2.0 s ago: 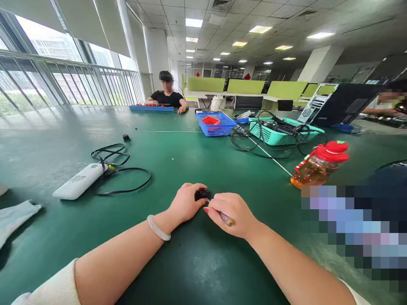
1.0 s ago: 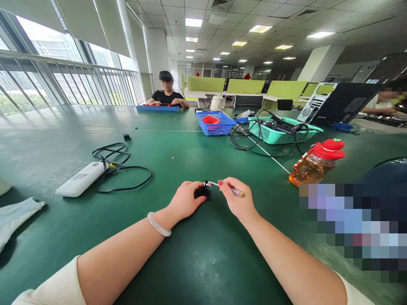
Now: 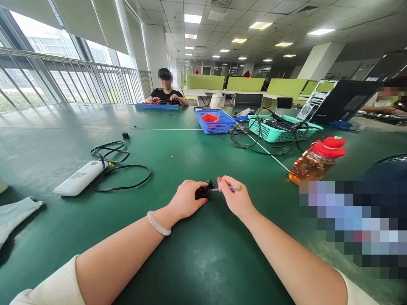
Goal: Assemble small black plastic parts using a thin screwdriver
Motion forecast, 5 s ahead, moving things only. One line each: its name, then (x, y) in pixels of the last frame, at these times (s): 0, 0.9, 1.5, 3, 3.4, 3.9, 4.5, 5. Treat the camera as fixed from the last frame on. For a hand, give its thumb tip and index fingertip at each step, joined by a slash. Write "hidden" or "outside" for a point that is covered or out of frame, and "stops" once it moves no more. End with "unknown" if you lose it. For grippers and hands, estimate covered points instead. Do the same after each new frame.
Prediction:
thin screwdriver: (226, 189) (220, 198) (227, 190) (228, 183) (228, 184) (230, 186) (227, 187) (225, 190)
black plastic housing: (202, 193) (202, 194) (203, 195) (199, 194) (197, 194) (199, 196) (204, 203) (198, 214)
small black insert with metal contacts: (211, 184) (211, 184) (211, 184) (211, 184) (211, 184) (205, 191) hidden hidden
flat black plastic piece: hidden hidden hidden (171, 193) (171, 193) (171, 193) (176, 198) (168, 206)
left hand: (206, 199)/(209, 186) (207, 203)/(210, 188) (207, 199)/(210, 187) (206, 197)/(204, 191) (204, 195)/(200, 190) (208, 197)/(207, 182) (212, 209)/(211, 202) (204, 219)/(205, 212)
right hand: (218, 177)/(224, 193) (210, 190)/(219, 204) (219, 179)/(226, 195) (223, 174)/(225, 186) (224, 174)/(225, 188) (228, 173)/(229, 190) (225, 175)/(225, 192) (220, 180)/(222, 195)

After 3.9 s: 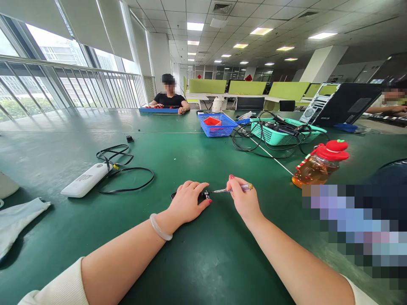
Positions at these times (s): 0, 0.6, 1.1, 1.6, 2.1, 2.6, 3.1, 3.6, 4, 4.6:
thin screwdriver: (232, 189) (229, 190) (227, 193) (223, 196) (226, 192) (223, 194) (230, 200) stops
black plastic housing: (202, 198) (207, 205) (200, 217) (130, 225) (98, 224) (98, 223) (97, 224) (98, 224) (97, 225) (96, 218)
flat black plastic piece: (174, 196) (179, 200) (171, 208) hidden hidden hidden hidden hidden hidden hidden
left hand: (210, 200)/(209, 185) (214, 212)/(213, 204) (206, 221)/(207, 214) (139, 228)/(142, 221) (112, 227)/(116, 217) (111, 228)/(115, 217) (110, 230)/(114, 218) (111, 229)/(114, 218) (110, 228)/(114, 219) (104, 220)/(108, 206)
right hand: (230, 176)/(231, 193) (226, 178)/(227, 194) (222, 183)/(224, 197) (217, 189)/(220, 202) (223, 185)/(223, 197) (221, 186)/(219, 199) (227, 185)/(232, 203) stops

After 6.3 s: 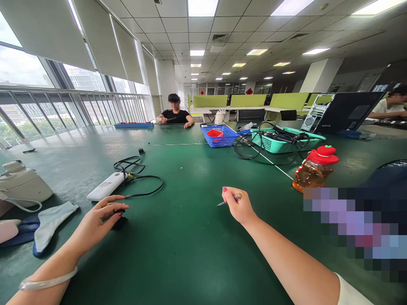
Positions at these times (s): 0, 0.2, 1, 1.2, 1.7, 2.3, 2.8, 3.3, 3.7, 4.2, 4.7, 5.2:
flat black plastic piece: hidden hidden hidden hidden hidden hidden hidden hidden hidden (100, 221) (104, 211) (109, 228)
left hand: (122, 212)/(127, 208) (120, 212)/(126, 209) (118, 221)/(123, 214) (118, 220)/(124, 213) (117, 215)/(120, 207) (119, 219)/(125, 216) (119, 220)/(125, 216) (118, 222)/(122, 215) (122, 225)/(124, 216) (114, 218)/(116, 212) (110, 212)/(113, 206) (124, 227)/(130, 218)

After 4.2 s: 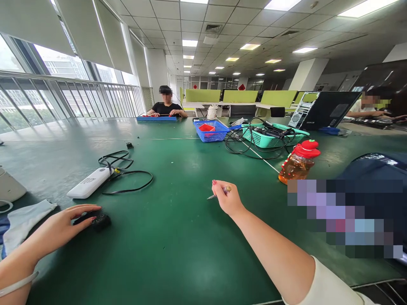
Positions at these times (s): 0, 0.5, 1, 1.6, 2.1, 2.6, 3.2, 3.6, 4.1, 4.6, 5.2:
thin screwdriver: (219, 193) (219, 193) (218, 193) (218, 193) (219, 193) (218, 192) (218, 192) (218, 206) (212, 215) (210, 220) (210, 219)
black plastic housing: (100, 223) (100, 223) (101, 224) (101, 222) (113, 217) (200, 208) (197, 199) stops
flat black plastic piece: (81, 219) (86, 210) (92, 227) (91, 225) hidden hidden hidden hidden hidden hidden hidden
left hand: (97, 216)/(101, 210) (93, 210)/(96, 203) (109, 225)/(116, 215) (110, 221)/(114, 213) (117, 220)/(121, 210) (200, 213)/(208, 205) (203, 206)/(202, 192) (202, 205)/(203, 197) (202, 205)/(204, 197) stops
right hand: (214, 181)/(221, 196) (214, 181)/(221, 196) (213, 181)/(220, 196) (214, 181)/(220, 196) (213, 181)/(221, 196) (213, 180)/(221, 195) (212, 180)/(222, 194) (207, 200)/(214, 210) (199, 209)/(207, 216) (197, 213)/(206, 219) (196, 212)/(206, 217)

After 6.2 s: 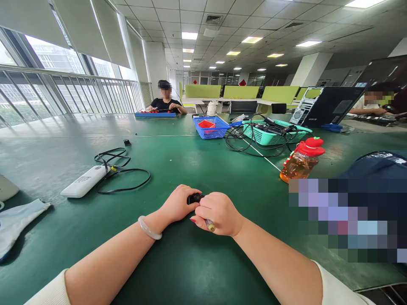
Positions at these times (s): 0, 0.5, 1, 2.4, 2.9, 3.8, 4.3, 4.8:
thin screwdriver: (209, 222) (211, 215) (220, 191) (219, 193) (212, 201) (207, 209) (207, 206) (218, 193)
small black insert with metal contacts: hidden hidden (203, 192) (210, 200) hidden hidden hidden (213, 199)
right hand: (192, 216)/(204, 219) (196, 210)/(206, 215) (215, 181)/(217, 196) (212, 178)/(217, 198) (201, 197)/(214, 208) (192, 208)/(202, 215) (193, 205)/(204, 212) (209, 184)/(215, 199)

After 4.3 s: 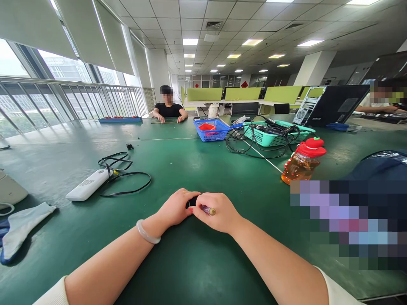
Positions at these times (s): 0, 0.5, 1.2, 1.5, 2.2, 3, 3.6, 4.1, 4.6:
thin screwdriver: (205, 208) (216, 196) (231, 183) (237, 186) (222, 193) stops
black plastic housing: (192, 202) (195, 203) (196, 202) (196, 202) (203, 211) (144, 224) (119, 225) (95, 227) (95, 227)
small black insert with metal contacts: hidden (211, 202) (211, 202) (211, 202) (211, 208) (151, 222) hidden hidden hidden
left hand: (195, 207)/(203, 198) (199, 210)/(202, 196) (188, 191)/(194, 183) (183, 196)/(190, 194) (210, 215)/(210, 206) (143, 225)/(149, 220) (109, 237)/(117, 222) (87, 214)/(88, 209) (78, 222)/(91, 212)
right hand: (191, 208)/(202, 215) (206, 186)/(213, 201) (233, 166)/(231, 185) (234, 165)/(237, 186) (214, 178)/(220, 196) (221, 174)/(224, 194) (219, 176)/(224, 195) stops

